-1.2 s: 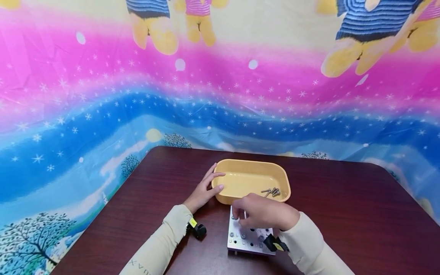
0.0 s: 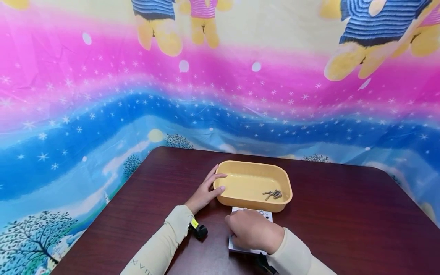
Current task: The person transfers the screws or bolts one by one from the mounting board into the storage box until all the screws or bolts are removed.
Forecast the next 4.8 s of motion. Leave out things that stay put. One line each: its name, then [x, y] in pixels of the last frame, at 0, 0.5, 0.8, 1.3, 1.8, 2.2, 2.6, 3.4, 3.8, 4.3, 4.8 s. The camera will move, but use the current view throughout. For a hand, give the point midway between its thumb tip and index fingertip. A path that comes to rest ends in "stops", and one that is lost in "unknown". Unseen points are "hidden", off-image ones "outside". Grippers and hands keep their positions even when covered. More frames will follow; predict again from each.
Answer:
right hand: [237, 237] [238, 237] [238, 236] [235, 236] [236, 236] [237, 236] [238, 235] [239, 230] [244, 223] [257, 208] [262, 196]

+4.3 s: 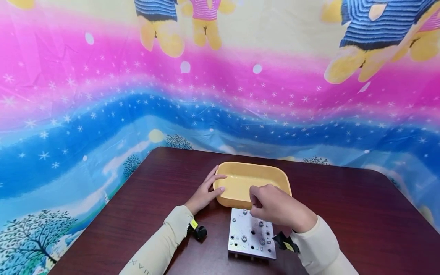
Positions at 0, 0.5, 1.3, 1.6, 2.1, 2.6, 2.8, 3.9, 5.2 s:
small metal screw: hidden hidden [266, 187] [265, 186] [265, 189] [265, 190] [265, 190] [263, 191] [255, 189]
right hand: [257, 209] [262, 197] [268, 186] [270, 186] [267, 185] [266, 187] [266, 188] [266, 188] [266, 181]

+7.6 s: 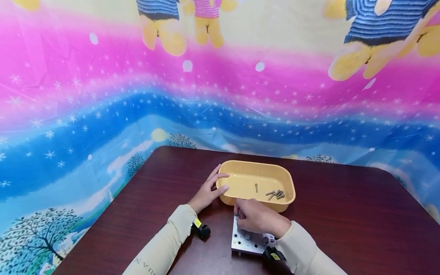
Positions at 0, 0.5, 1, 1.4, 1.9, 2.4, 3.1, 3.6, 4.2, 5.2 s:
small metal screw: [237, 218] [237, 217] [237, 217] [237, 217] [237, 217] [238, 217] [237, 216] [237, 213] hidden [262, 190]
right hand: [239, 219] [239, 219] [239, 217] [240, 217] [238, 218] [239, 220] [237, 216] [238, 215] [245, 207] [267, 188]

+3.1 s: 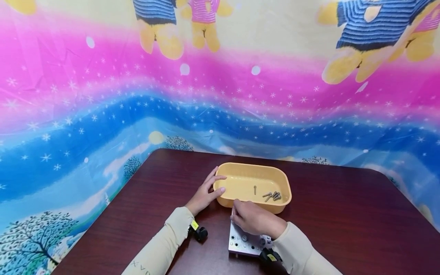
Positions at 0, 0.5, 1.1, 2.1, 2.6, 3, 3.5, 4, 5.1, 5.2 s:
small metal screw: [234, 218] [234, 214] hidden [259, 192] stops
right hand: [234, 218] [236, 216] [242, 209] [264, 189] [268, 188] [266, 189] stops

